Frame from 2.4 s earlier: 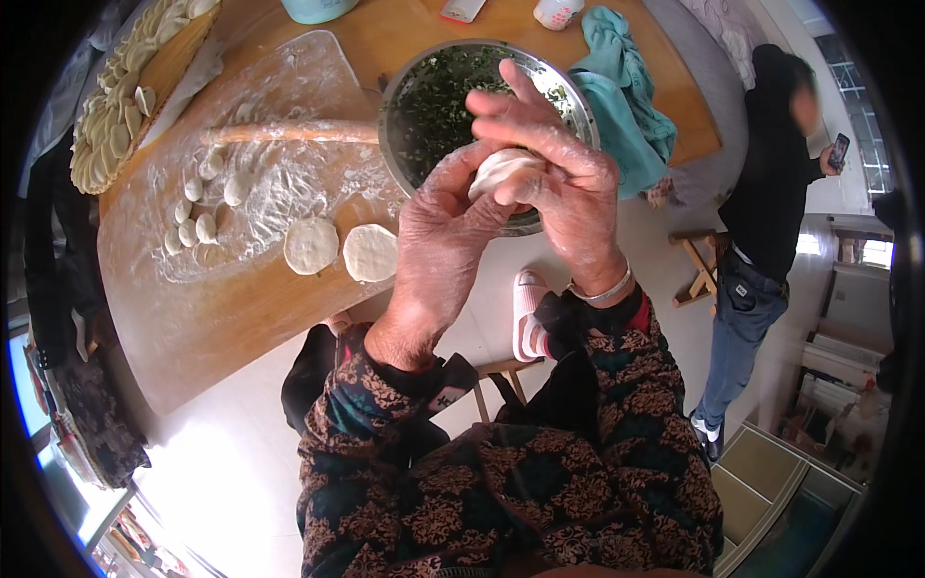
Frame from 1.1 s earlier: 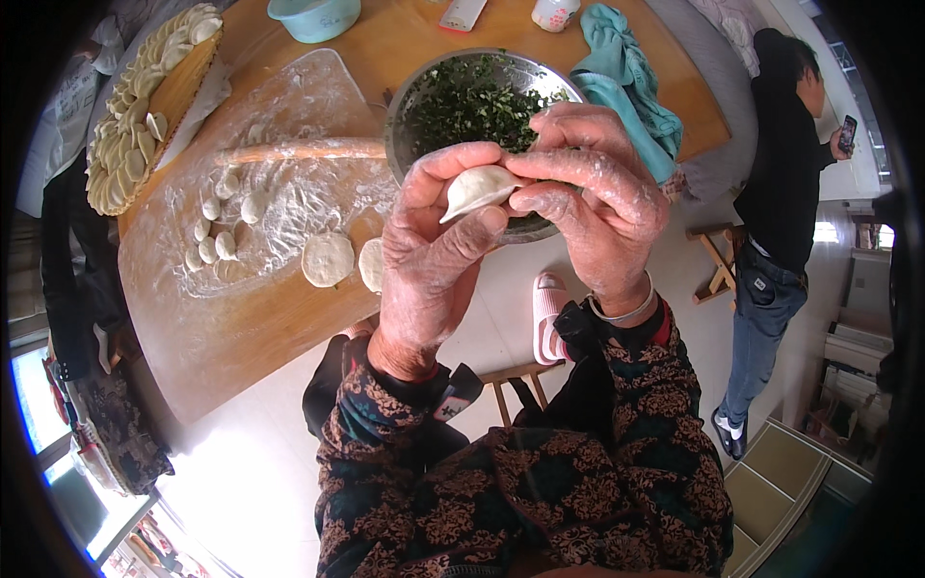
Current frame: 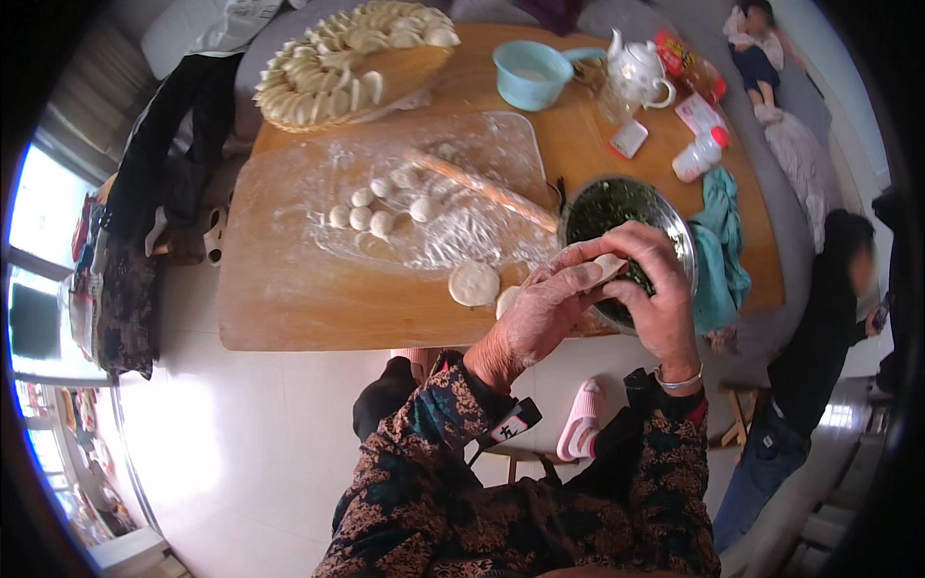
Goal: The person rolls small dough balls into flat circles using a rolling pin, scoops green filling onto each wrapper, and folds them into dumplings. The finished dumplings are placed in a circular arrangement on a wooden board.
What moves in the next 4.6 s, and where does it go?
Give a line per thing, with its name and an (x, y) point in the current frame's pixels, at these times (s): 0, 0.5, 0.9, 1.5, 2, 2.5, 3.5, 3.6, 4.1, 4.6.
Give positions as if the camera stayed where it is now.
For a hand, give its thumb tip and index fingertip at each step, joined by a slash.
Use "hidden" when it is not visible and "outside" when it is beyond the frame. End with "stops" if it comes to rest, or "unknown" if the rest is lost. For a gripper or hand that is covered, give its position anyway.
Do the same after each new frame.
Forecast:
folded white dumpling: (607, 267) (458, 98) (425, 67) hidden hidden hidden (387, 79) stops
round dough wrapper: (474, 283) (474, 283) (474, 283) (474, 283) (490, 290) (440, 264) (535, 264) (530, 259) (536, 259) (542, 286)
left hand: (594, 264)/(616, 238) (427, 235)/(450, 206) (345, 258)/(366, 230) (356, 235)/(378, 205) (432, 234)/(443, 217) (447, 218)/(479, 206) (513, 226)/(536, 224) (495, 215)/(519, 209) (516, 236)/(529, 226) (526, 265)/(538, 263)
right hand: (610, 276)/(611, 237) (443, 100)/(453, 94) (412, 63)/(431, 54) (487, 247)/(494, 240) (507, 273)/(515, 267) (500, 229)/(505, 219) (521, 277)/(521, 281) (550, 280)/(553, 279) (639, 310)/(641, 302) (644, 310)/(644, 305)

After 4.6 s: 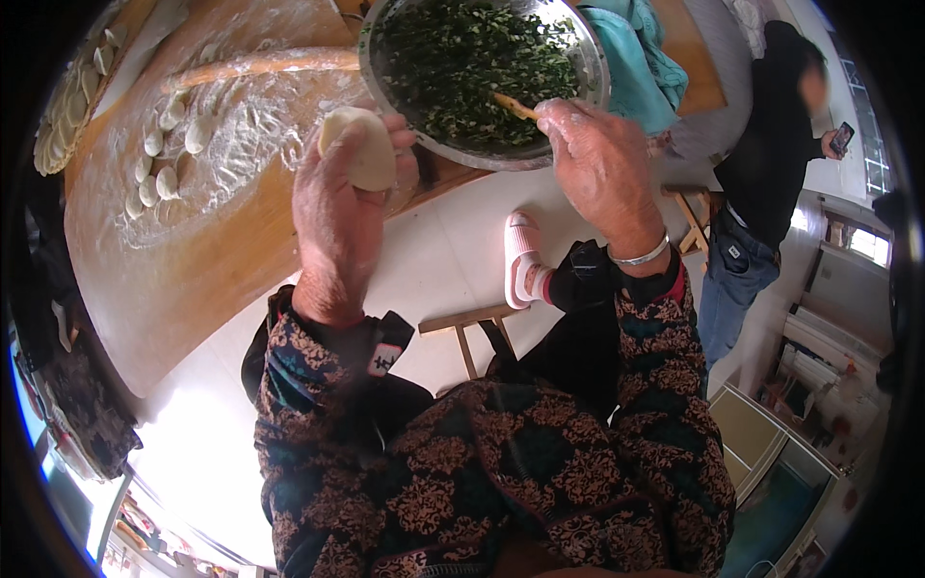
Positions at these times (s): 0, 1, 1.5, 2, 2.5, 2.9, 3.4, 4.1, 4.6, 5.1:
round dough wrapper: (360, 147) (344, 116) (396, 70) (380, 76) (306, 97) (336, 153) (381, 156) (380, 153) (362, 140) (325, 146)
small wooden spatula: (526, 111) (514, 77) (476, 70) (427, 101) (492, 92) (472, 124) (479, 137) (423, 155) (412, 137) (513, 57)
left hand: (348, 123)/(371, 110) (342, 91)/(365, 75) (337, 48)/(412, 21) (329, 58)/(389, 40) (239, 88)/(311, 48) (274, 137)/(334, 112) (328, 127)/(391, 100) (337, 127)/(396, 97) (331, 108)/(381, 90) (274, 115)/(350, 82)
right hand: (551, 124)/(548, 118) (531, 74)/(516, 77) (503, 90)/(500, 73) (479, 149)/(442, 100) (530, 112)/(516, 90) (502, 134)/(486, 118) (502, 153)/(496, 137) (460, 191)/(445, 162) (452, 180)/(435, 148) (554, 98)/(535, 73)

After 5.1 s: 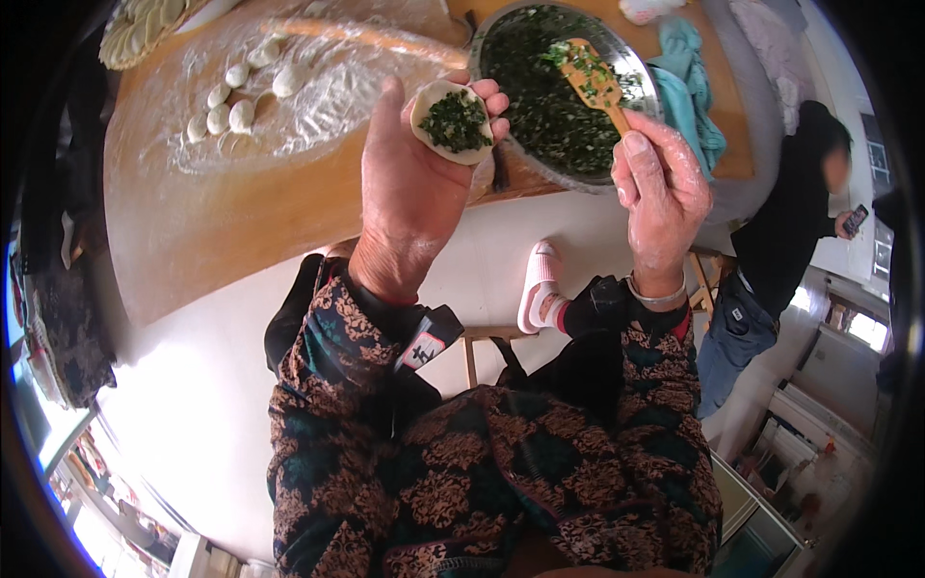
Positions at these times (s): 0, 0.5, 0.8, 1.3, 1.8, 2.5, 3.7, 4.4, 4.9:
round dough wrapper: (454, 121) (524, 83) (522, 87) (512, 95) (523, 87) (521, 79) (613, 149) (604, 108) (604, 108)
small wooden spatula: (607, 98) (590, 105) (560, 111) (532, 120) (592, 97) (607, 127) hidden (671, 157) hidden
left hand: (383, 84)/(462, 78) (424, 38)/(531, 41) (433, 42)/(532, 46) (463, 54)/(517, 58) (484, 49)/(536, 46) (476, 41)/(529, 38) (643, 179)/(645, 134) (609, 116)/(616, 81) (608, 121)/(614, 82)
right hand: (629, 139)/(618, 116) (609, 144)/(613, 118) (586, 155)/(582, 126) (572, 174)/(548, 131) (619, 138)/(616, 108) (631, 159)/(626, 137) (626, 144)/(641, 126) (682, 145)/(703, 102) (621, 133)/(649, 109)

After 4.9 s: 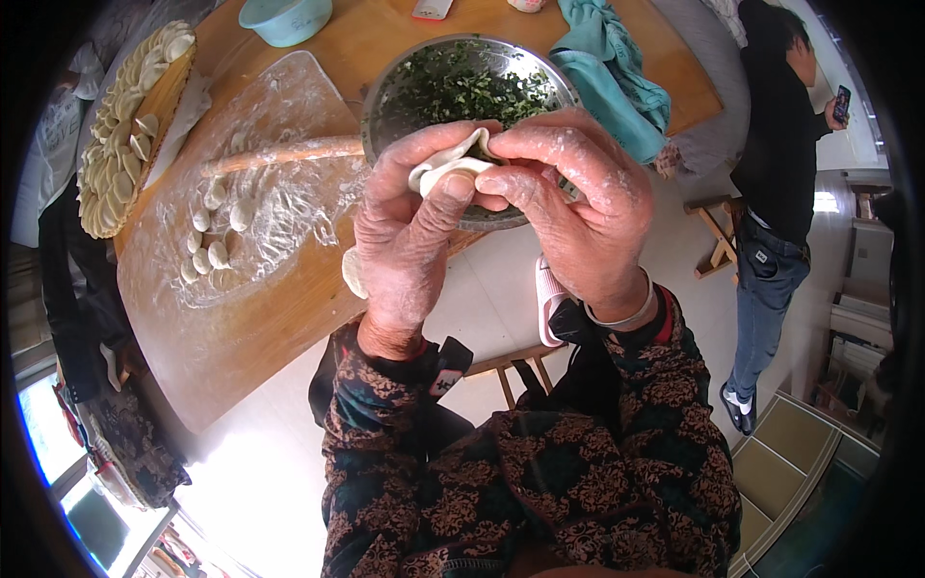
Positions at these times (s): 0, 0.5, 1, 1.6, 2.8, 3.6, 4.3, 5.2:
round dough wrapper: (454, 165) (459, 168) (458, 157) (471, 180) (481, 166) (463, 187) (466, 183) (456, 181)
left hand: (460, 178)/(461, 127) (467, 177)/(458, 121) (481, 168)/(466, 113) (501, 190)/(499, 152) (494, 178)/(496, 140) (497, 184)/(490, 149) (492, 185)/(487, 141) (483, 195)/(459, 140)
right hand: (483, 179)/(496, 141) (481, 165)/(487, 130) (486, 150)/(486, 134) (475, 172)/(471, 162) (467, 167)/(464, 162) (456, 182)/(450, 178) (464, 182)/(452, 170) (477, 177)/(477, 150)

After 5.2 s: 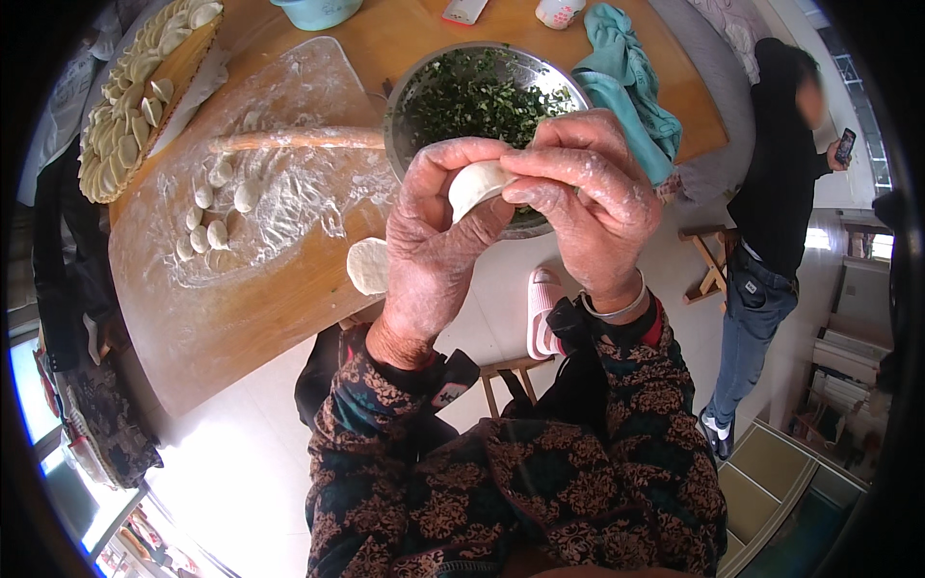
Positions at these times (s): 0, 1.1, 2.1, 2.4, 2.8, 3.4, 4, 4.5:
round dough wrapper: (481, 186) (347, 224) (188, 65) (187, 65) (187, 65) hidden hidden hidden
round dough wrapper: (369, 266) (369, 266) (369, 266) (369, 266) (369, 266) (369, 266) (362, 260) (282, 208)
left hand: (509, 203)/(491, 146) (258, 222)/(320, 165) (188, 259)/(199, 227) (189, 253)/(202, 223) (187, 253)/(199, 223) (141, 302)/(145, 263) (261, 203)/(288, 175) (284, 189)/(326, 166)
right hand: (504, 185)/(512, 158) (369, 217)/(315, 212) (174, 58)/(188, 50) (177, 49)/(178, 48) (166, 48)/(163, 50) (279, 185)/(283, 173) (379, 239)/(388, 224) (315, 184)/(319, 177)

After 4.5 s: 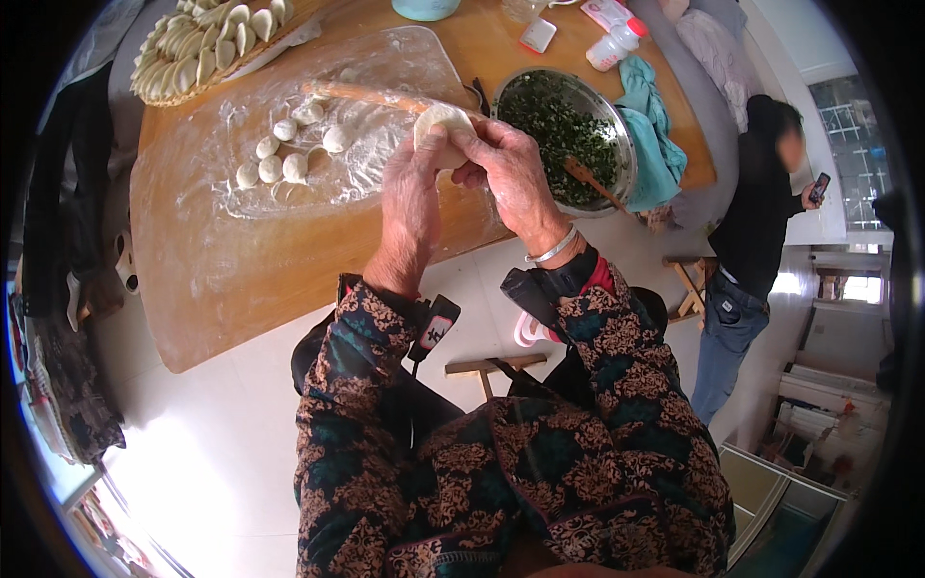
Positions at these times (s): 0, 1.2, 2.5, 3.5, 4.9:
round dough wrapper: (444, 134) (467, 153) (494, 185) (509, 146) (473, 151)
small wooden spatula: (596, 184) (578, 178) (553, 164) (524, 164) (559, 160)
left hand: (428, 127)/(453, 125) (454, 136)/(462, 126) (490, 163)/(499, 160) (467, 123)/(506, 123) (433, 130)/(465, 127)
right hand: (456, 131)/(446, 131) (587, 191)/(591, 182) (568, 164)/(558, 166) (550, 205)/(538, 173) (576, 158)/(565, 161)

